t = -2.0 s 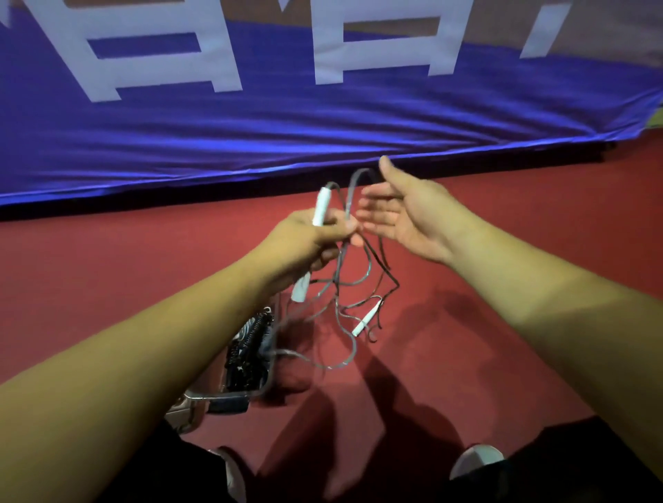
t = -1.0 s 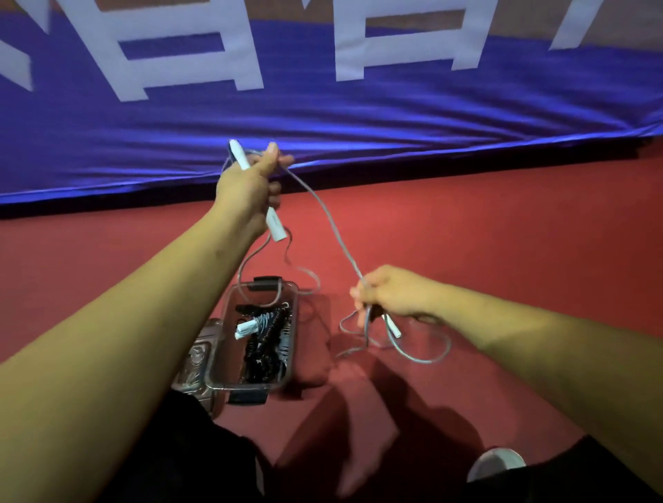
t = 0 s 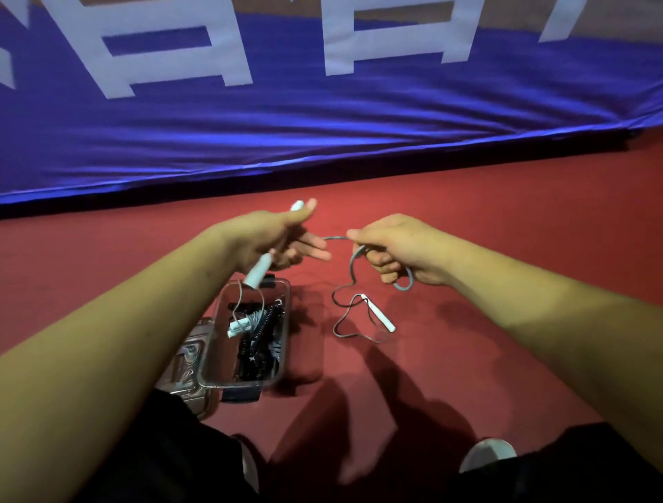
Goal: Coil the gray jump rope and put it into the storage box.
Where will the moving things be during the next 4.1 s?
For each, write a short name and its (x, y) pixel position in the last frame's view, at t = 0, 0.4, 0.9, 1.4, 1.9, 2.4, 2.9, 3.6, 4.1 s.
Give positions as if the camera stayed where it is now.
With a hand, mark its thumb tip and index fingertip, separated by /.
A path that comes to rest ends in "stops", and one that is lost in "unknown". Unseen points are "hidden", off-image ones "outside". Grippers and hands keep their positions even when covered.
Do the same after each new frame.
gray jump rope with white handles: (321, 254) (303, 231) (309, 275) (280, 243) (286, 229) (311, 255) (303, 253) (343, 275) (336, 287)
left hand: (318, 206)/(320, 249) (285, 178)/(288, 185) (328, 222)/(327, 259) (248, 176)/(257, 200) (258, 179)/(259, 180) (319, 206)/(325, 213) (336, 215)/(339, 222) (366, 249)/(374, 268) (368, 280)/(369, 275)
right hand: (346, 236)/(359, 251) (352, 267)/(355, 274) (346, 257)/(349, 263) (362, 265)/(364, 281) (345, 277)/(355, 288) (331, 263)/(337, 275) (332, 235)/(332, 250) (384, 176)/(378, 178) (383, 180)/(375, 221)

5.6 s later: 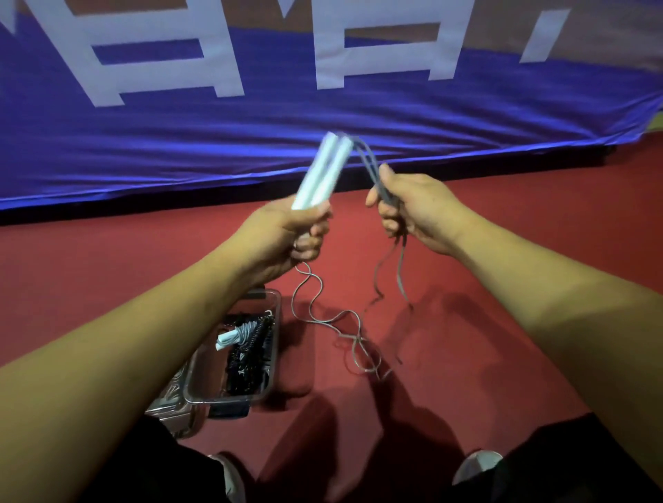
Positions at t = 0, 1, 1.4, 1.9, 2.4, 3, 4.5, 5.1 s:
gray jump rope with white handles: (329, 187) (277, 206) (254, 216) (342, 225) (351, 258) (285, 242) (285, 209) (328, 285)
left hand: (329, 210)/(327, 214) (277, 169)/(286, 181) (244, 175)/(235, 181) (341, 226)/(325, 258) (341, 292)/(333, 281) (264, 246)/(267, 239) (288, 227)/(275, 214) (333, 311)/(312, 293)
right hand: (377, 168)/(367, 204) (298, 255)/(295, 277) (311, 240)/(310, 249) (375, 205)/(385, 212) (367, 217)/(371, 220) (287, 284)/(292, 307) (323, 272)/(316, 285) (336, 228)/(342, 241)

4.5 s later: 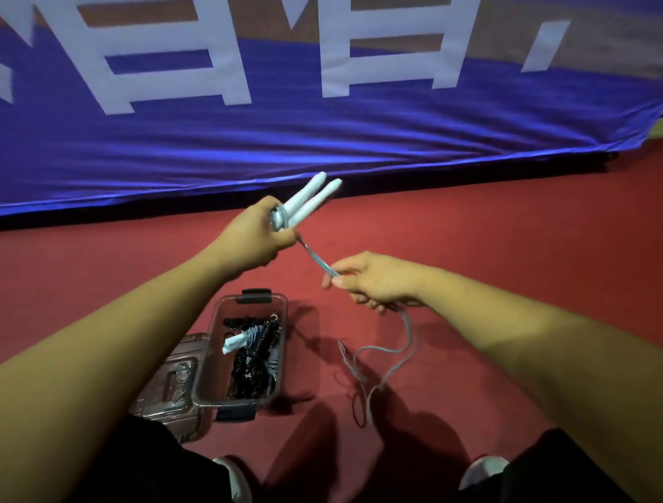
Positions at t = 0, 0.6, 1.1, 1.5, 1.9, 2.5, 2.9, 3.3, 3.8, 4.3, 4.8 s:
gray jump rope with white handles: (295, 216) (338, 290) (349, 246) (316, 220) (287, 217) (343, 286) (327, 218) (295, 204) (314, 263) (351, 267) (305, 219)
left hand: (298, 233)/(286, 221) (343, 315)/(322, 298) (357, 266)/(347, 259) (327, 237)/(326, 221) (293, 236)/(283, 219) (351, 312)/(330, 293) (348, 243)/(344, 198) (307, 219)/(294, 212) (300, 283)/(303, 263) (357, 289)/(358, 255) (311, 239)/(300, 218)
right hand: (333, 278)/(325, 290) (346, 235)/(352, 247) (371, 252)/(362, 256) (339, 259)/(336, 276) (332, 277)/(333, 274) (352, 247)/(353, 245) (352, 235)/(340, 245) (341, 266)/(336, 287) (326, 240)/(333, 250) (362, 240)/(364, 245) (333, 260)/(335, 276)

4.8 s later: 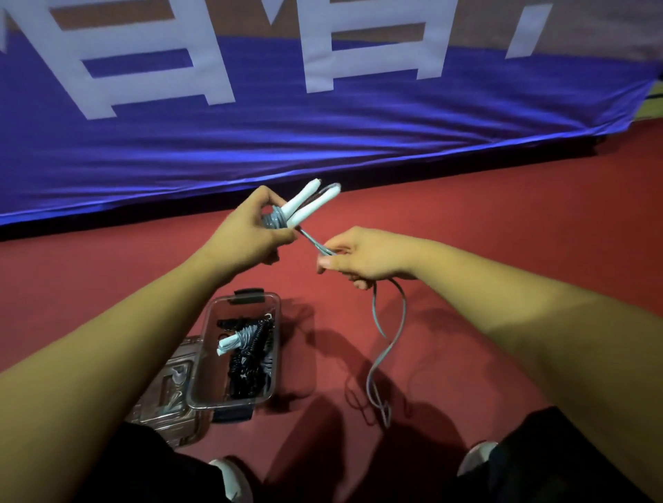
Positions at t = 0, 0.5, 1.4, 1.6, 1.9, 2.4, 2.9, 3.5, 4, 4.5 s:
gray jump rope with white handles: (288, 216) (322, 267) (305, 218) (294, 234) (321, 266) (335, 262) (297, 226) (326, 277) (333, 255) (267, 219)
left hand: (295, 235)/(283, 215) (336, 291)/(318, 273) (315, 228)/(313, 222) (297, 252)/(287, 231) (335, 287)/(319, 269) (349, 282)/(340, 271) (312, 238)/(310, 228) (342, 294)/(308, 283) (348, 274)/(340, 236) (285, 227)/(278, 218)
right hand: (318, 256)/(321, 272) (324, 240)/(326, 239) (327, 248)/(323, 263) (321, 271)/(336, 275) (321, 246)/(330, 250) (351, 249)/(342, 257) (330, 260)/(327, 276) (319, 262)/(330, 258) (346, 242)/(346, 249) (324, 251)/(323, 274)

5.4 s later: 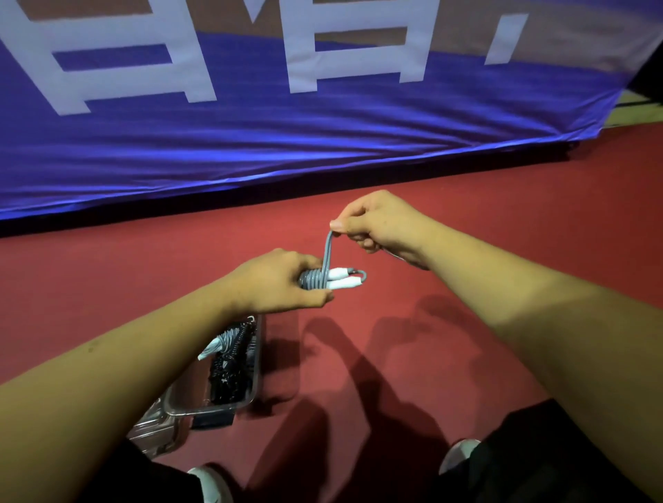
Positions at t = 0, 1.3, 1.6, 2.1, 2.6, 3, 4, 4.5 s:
gray jump rope with white handles: (319, 278) (289, 261) (308, 277) (282, 222) (286, 259) (291, 279) (271, 255) (259, 246)
left hand: (333, 294)/(321, 289) (292, 276)/(296, 259) (335, 298)/(292, 292) (319, 224)/(307, 233) (297, 277)/(288, 277) (301, 294)/(292, 275) (285, 202)/(301, 214) (266, 189)/(291, 224)
right hand: (331, 226)/(337, 236) (306, 267)/(320, 274) (315, 246)/(319, 251) (317, 214)/(323, 238) (313, 258)/(310, 251) (300, 267)/(315, 280) (302, 205)/(309, 214) (309, 185)/(287, 187)

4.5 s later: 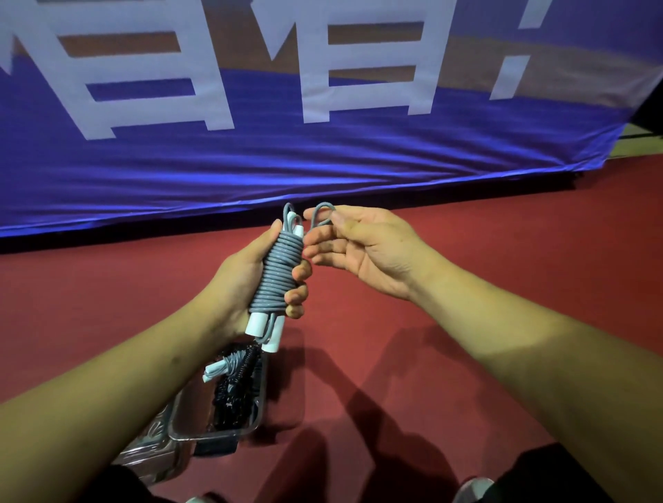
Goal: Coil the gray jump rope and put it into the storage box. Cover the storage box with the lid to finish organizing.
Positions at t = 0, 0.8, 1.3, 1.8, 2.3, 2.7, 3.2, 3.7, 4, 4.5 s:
gray jump rope with white handles: (277, 275) (282, 283) (290, 290) (286, 294) (267, 298) (272, 316) (259, 314) (186, 331) (201, 355) (198, 386)
translucent plastic box lid: (153, 448) (153, 448) (153, 448) (153, 448) (153, 448) (153, 448) (153, 448) (153, 448) (153, 448) (76, 370)
left hand: (285, 220)/(308, 255) (294, 233)/(319, 248) (306, 231)/(328, 258) (311, 234)/(326, 264) (292, 238)/(314, 282) (302, 264)/(308, 296) (282, 265)/(289, 283) (200, 300)/(200, 313) (192, 368)/(198, 360) (115, 388)/(118, 387)
right hand: (327, 217)/(304, 219) (314, 231)/(311, 233) (321, 244)/(324, 252) (318, 239)/(302, 215) (304, 253)/(306, 243) (310, 273)/(310, 272) (305, 248)/(303, 259) (225, 274)/(223, 289) (227, 322)/(224, 327) (168, 352)/(161, 359)

